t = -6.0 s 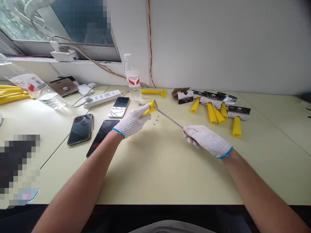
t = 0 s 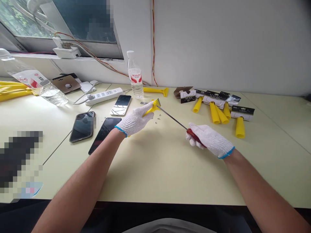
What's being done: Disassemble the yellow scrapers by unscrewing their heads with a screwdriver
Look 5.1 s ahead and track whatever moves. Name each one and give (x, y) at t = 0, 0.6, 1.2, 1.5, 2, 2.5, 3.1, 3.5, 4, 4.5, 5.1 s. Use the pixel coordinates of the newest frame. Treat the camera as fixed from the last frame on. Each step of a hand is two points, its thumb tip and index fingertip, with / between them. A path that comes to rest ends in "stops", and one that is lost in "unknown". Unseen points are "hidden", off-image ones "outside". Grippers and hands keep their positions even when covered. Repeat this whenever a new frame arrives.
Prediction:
yellow scraper handle: hidden (148, 110) (148, 125) (147, 129) (145, 131) (142, 124) (141, 123) (134, 116) (137, 115) (139, 115) (143, 111)
red-handled screwdriver: (188, 131) (189, 128) (187, 119) hidden hidden hidden (189, 118) (194, 122) (187, 124) (183, 128) (186, 131)
metal scraper blade: hidden (158, 101) (162, 105) (161, 109) (162, 111) (155, 108) (153, 106) (142, 97) (145, 96) (148, 98) (152, 99)
right hand: (187, 125)/(189, 138) (184, 131)/(192, 132) (180, 118)/(180, 116) (164, 110)/(162, 110) (166, 111)/(165, 114) (168, 119)/(167, 121) (174, 117)/(175, 117) (192, 126)/(199, 130) (186, 126)/(188, 134) (183, 131)/(182, 127) (187, 127)/(187, 139)

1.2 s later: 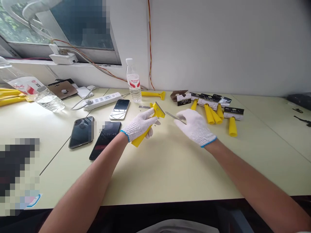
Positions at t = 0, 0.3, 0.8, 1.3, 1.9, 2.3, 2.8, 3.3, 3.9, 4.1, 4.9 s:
yellow scraper handle: (147, 128) (147, 132) (145, 134) (142, 127) (141, 126) (134, 120) (137, 119) (139, 118) (143, 115) stops
red-handled screwdriver: (184, 121) hidden hidden hidden (185, 120) (190, 124) (184, 125) (181, 129) (183, 133) (185, 133) (183, 126)
metal scraper blade: (160, 109) (159, 112) (160, 114) (153, 111) (152, 110) (141, 101) (144, 101) (147, 102) (151, 103) (152, 105) (150, 103)
left hand: (158, 119)/(161, 113) (161, 122)/(164, 114) (160, 125)/(164, 118) (152, 119)/(154, 116) (151, 116)/(149, 119) (145, 112)/(141, 114) (147, 113)/(142, 117) (150, 114)/(144, 118) (150, 115)/(144, 120) stops
right hand: (177, 120)/(178, 118) (162, 113)/(160, 113) (164, 114)/(163, 117) (166, 122)/(166, 124) (172, 119)/(173, 119) (189, 127)/(196, 130) (183, 127)/(186, 135) (181, 133)/(180, 128) (184, 128)/(184, 139) (187, 129)/(185, 143) (182, 129)/(185, 132)

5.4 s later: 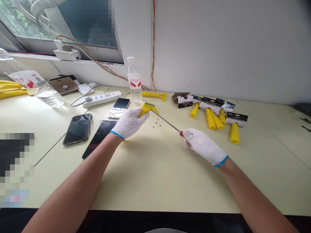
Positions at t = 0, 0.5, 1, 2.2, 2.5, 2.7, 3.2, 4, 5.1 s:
right hand: (181, 133)/(184, 140) (181, 133)/(186, 143) (181, 134)/(188, 142) (181, 130)/(185, 144) (182, 133)/(187, 144) (182, 132)/(188, 143) (182, 131)/(187, 144) (184, 130)/(185, 146) (184, 131)/(185, 147)

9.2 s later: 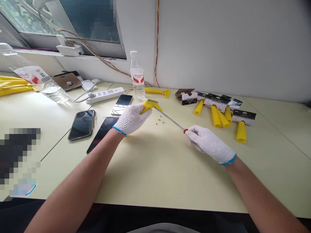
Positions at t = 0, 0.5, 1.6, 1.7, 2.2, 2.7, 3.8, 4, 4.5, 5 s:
yellow scraper handle: (144, 110) (144, 110) (145, 110) (145, 111) (146, 111) (145, 111) (145, 112) (145, 111) (141, 110) (139, 119)
red-handled screwdriver: (186, 131) (185, 133) (185, 134) (185, 134) (187, 132) (186, 133) (186, 135) (188, 131) (187, 132) (194, 126)
right hand: (185, 131)/(190, 138) (185, 133)/(187, 144) (187, 132)/(186, 145) (186, 133)/(187, 145) (184, 134)/(192, 145) (185, 133)/(189, 143) (185, 131)/(188, 145) (185, 133)/(191, 143) (185, 129)/(195, 141) (192, 127)/(196, 131)

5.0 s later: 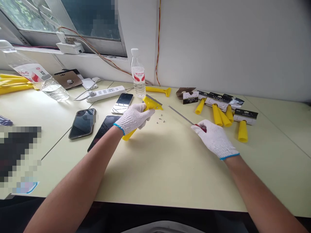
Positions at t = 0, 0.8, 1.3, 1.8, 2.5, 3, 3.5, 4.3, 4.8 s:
yellow scraper handle: (139, 118) (140, 126) (139, 128) (139, 128) (138, 129) (136, 127) (136, 126) (135, 124) (132, 125)
metal scraper blade: (154, 100) (156, 105) (155, 104) (156, 103) (156, 105) (150, 103) (153, 106) (157, 108) (155, 98)
left hand: (154, 112)/(147, 118) (158, 117)/(152, 123) (157, 118)/(150, 122) (158, 119)/(149, 125) (158, 120)/(151, 124) (153, 117)/(147, 121) unknown
right hand: (192, 126)/(197, 131) (159, 115)/(161, 110) (160, 116)/(162, 111) (159, 118)/(160, 111) (160, 117)/(163, 113) (164, 118)/(165, 119) (168, 122)/(169, 124) (162, 111)/(162, 112) (157, 102)/(158, 104)

